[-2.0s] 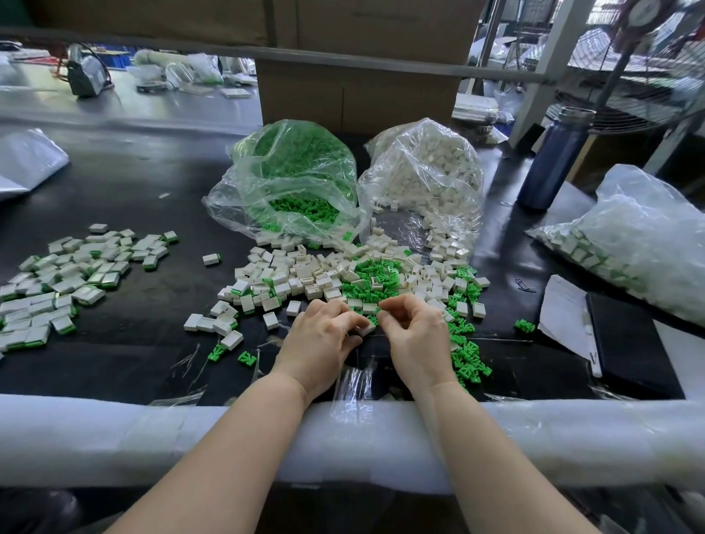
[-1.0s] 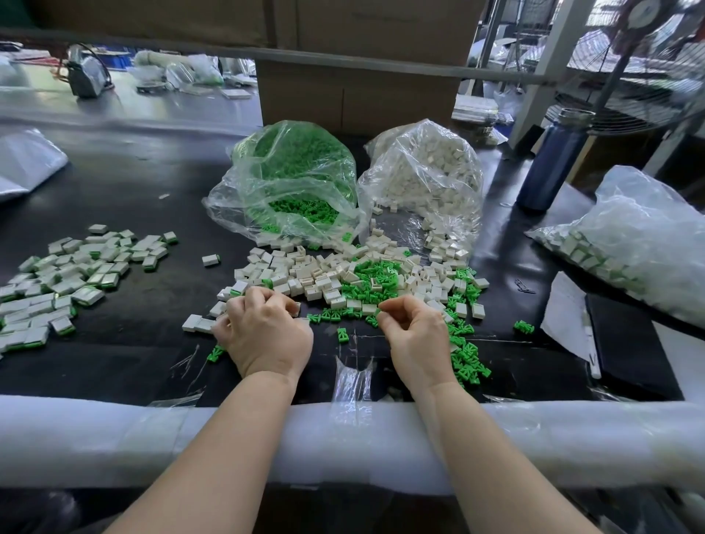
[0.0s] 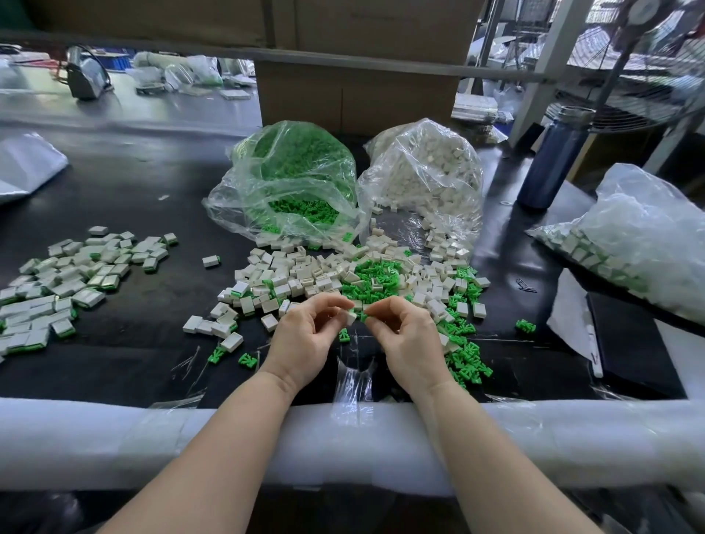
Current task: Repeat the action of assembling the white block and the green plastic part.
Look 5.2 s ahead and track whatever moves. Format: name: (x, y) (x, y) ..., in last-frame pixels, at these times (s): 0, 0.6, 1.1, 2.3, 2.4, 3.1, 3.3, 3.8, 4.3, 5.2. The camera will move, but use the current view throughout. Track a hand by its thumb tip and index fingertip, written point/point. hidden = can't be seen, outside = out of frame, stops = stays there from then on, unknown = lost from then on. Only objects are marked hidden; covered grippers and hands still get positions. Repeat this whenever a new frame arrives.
white block: (349, 318) (355, 327) (357, 336) (359, 327) (358, 323) (357, 335) (359, 328) (356, 324) (356, 333) (357, 330)
left hand: (346, 316)/(356, 305) (349, 321)/(361, 319) (353, 329)/(364, 328) (355, 321)/(360, 318) (359, 325)/(360, 321) (357, 331)/(361, 332) (357, 322)/(362, 320) (352, 317)/(359, 326) (355, 327)/(358, 337) (356, 326)/(363, 331)
right hand: (365, 317)/(362, 313) (359, 326)/(359, 315) (360, 339)/(366, 327) (361, 322)/(362, 321) (365, 318)/(364, 324) (359, 326)/(361, 339) (360, 316)/(359, 321) (363, 318)/(362, 323) (358, 325)/(360, 337) (362, 323)/(363, 330)

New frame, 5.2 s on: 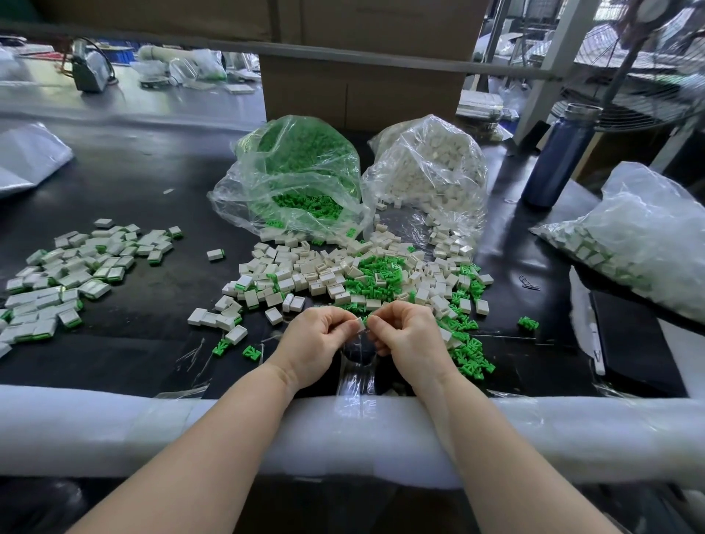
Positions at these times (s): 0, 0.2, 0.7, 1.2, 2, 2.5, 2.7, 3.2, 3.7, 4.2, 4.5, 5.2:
left hand: (359, 321)/(366, 326) (359, 326)/(363, 331) (360, 328)/(363, 331) (363, 329)/(362, 331) (361, 331)/(364, 334) (369, 319)/(371, 318) (361, 326)/(367, 322) (366, 326)/(372, 319) (368, 336)/(375, 329) (368, 337)/(374, 331) (366, 333)/(375, 327) (367, 325)/(368, 321)
right hand: (366, 317)/(367, 325) (364, 321)/(367, 330) (366, 327)/(368, 335) (367, 328)/(368, 336) (363, 325)/(367, 337) (362, 314)/(367, 319) (355, 322)/(363, 325) (352, 311)/(346, 325) (352, 322)/(345, 328) (353, 322)/(350, 327) (353, 318)/(348, 327) (361, 317)/(366, 320)

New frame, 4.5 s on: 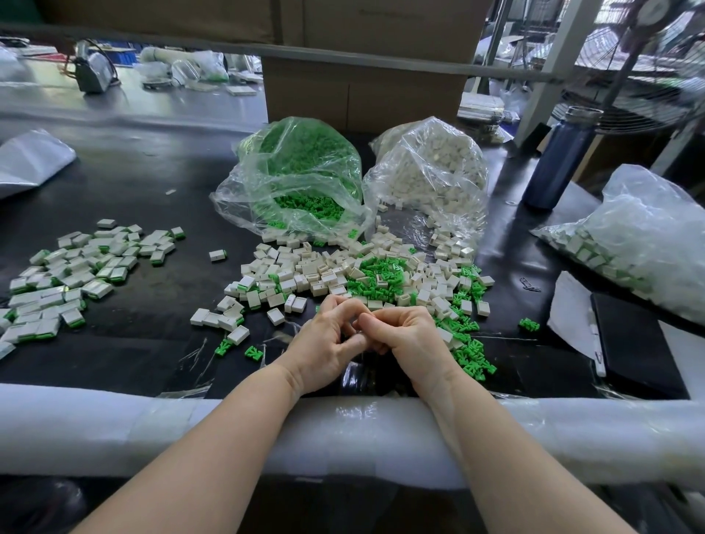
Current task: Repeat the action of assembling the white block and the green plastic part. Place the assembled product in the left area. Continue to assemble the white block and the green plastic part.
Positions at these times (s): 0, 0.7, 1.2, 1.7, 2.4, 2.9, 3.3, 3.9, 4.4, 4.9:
white block: hidden hidden hidden hidden hidden hidden hidden (342, 301) (347, 309) (353, 310)
left hand: (368, 334)/(376, 328) (369, 326)/(370, 322) (342, 304)/(347, 291) (310, 300)/(296, 280) (350, 319)/(345, 310) (373, 327)/(371, 317) (329, 294)/(329, 282) (341, 304)/(345, 293) (350, 311)/(355, 303) (351, 313)/(354, 305)
right hand: (355, 319)/(349, 328) (363, 318)/(367, 321) (375, 306)/(377, 314) (445, 311)/(452, 294) (409, 309)/(401, 285) (396, 307)/(385, 298) (348, 320)/(345, 308) (386, 298)/(384, 299) (384, 306)/(381, 304) (372, 306)/(364, 302)

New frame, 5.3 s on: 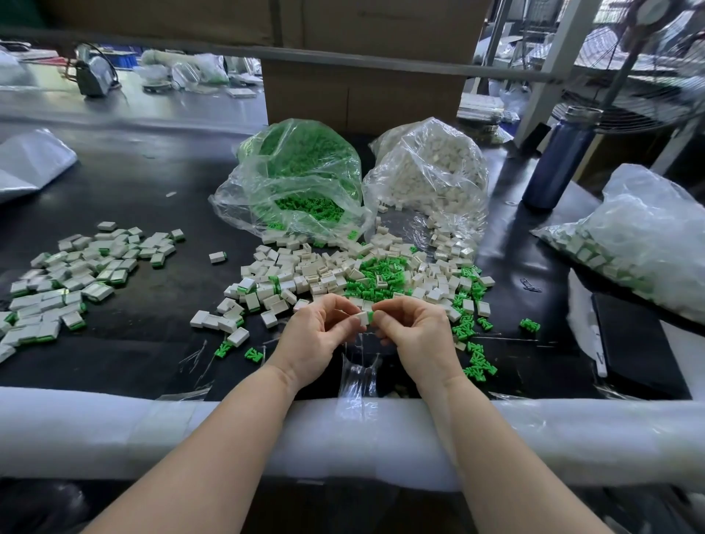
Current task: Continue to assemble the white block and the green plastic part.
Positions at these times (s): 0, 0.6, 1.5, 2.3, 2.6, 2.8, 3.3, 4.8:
white block: (362, 317) (364, 321) (360, 336) (357, 318) (364, 322) (362, 320) (363, 333) (363, 325)
left hand: (360, 320)/(361, 315) (361, 322)/(363, 318) (359, 332)/(370, 330) (349, 311)/(360, 314) (363, 321)/(367, 319) (358, 320)/(365, 319) (360, 329)/(366, 327) (363, 326)/(365, 334)
right hand: (371, 314)/(370, 311) (371, 315)/(369, 316) (362, 331)/(368, 326) (367, 320)/(359, 308) (368, 309)/(366, 313) (366, 312)/(366, 320) (363, 322)/(366, 333) (362, 323)/(362, 330)

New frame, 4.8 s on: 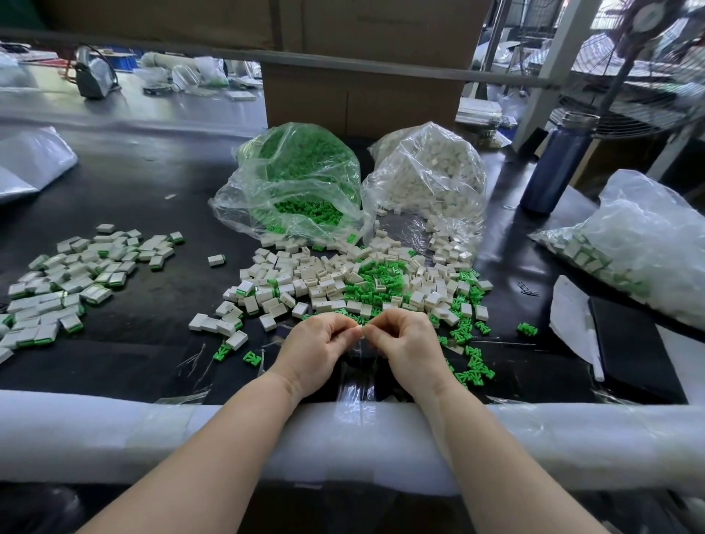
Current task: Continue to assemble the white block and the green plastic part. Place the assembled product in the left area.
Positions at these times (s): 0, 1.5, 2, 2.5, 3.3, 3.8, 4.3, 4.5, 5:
left hand: (361, 330)/(363, 337) (367, 331)/(373, 322) (364, 335)/(375, 326) (364, 340)/(377, 334) (365, 327)/(367, 325) (318, 301)/(324, 286) (315, 312)/(302, 280) (321, 315)/(316, 287) (374, 339)/(385, 306)
right hand: (360, 327)/(361, 334) (354, 315)/(349, 328) (351, 322)/(343, 327) (353, 322)/(349, 339) (360, 322)/(362, 321) (397, 303)/(394, 308) (417, 320)/(414, 315) (408, 317)/(406, 310) (393, 314)/(385, 308)

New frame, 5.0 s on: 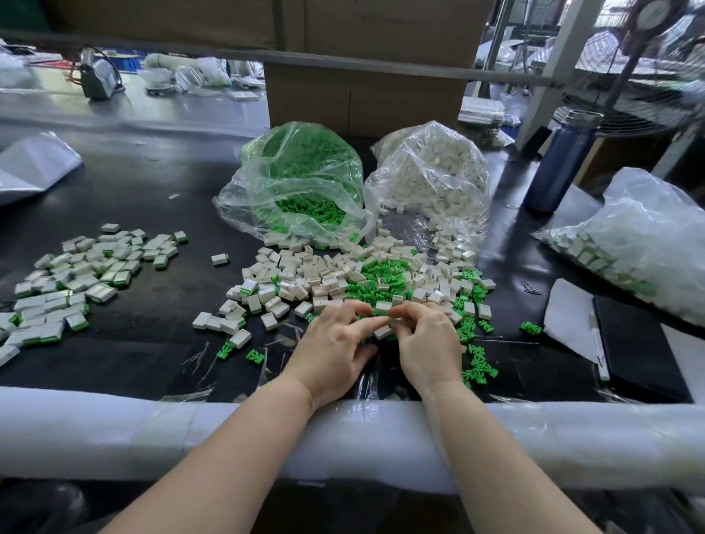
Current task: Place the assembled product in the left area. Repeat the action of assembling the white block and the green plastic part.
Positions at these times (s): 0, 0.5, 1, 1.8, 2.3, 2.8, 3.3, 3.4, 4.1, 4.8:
white block: hidden (363, 339) (357, 326) (358, 319) (362, 325) (363, 329) (364, 341) (363, 337) (361, 328) (355, 325)
left hand: (378, 337)/(389, 305) (373, 336)/(375, 326) (351, 317)/(363, 307) (357, 319)/(370, 310) (360, 325)/(366, 318) (360, 327)/(368, 325) (364, 337)/(372, 336) (362, 331)/(371, 331) (360, 325)/(366, 323) (353, 316)/(360, 318)
right hand: (396, 313)/(388, 307) (382, 328)/(381, 317) (383, 301)/(384, 305) (386, 307)/(382, 315) (370, 322)/(363, 316) (367, 329)/(369, 323) (365, 338)/(368, 333) (364, 333)/(369, 327) (394, 298)/(392, 330) (368, 323)/(358, 308)

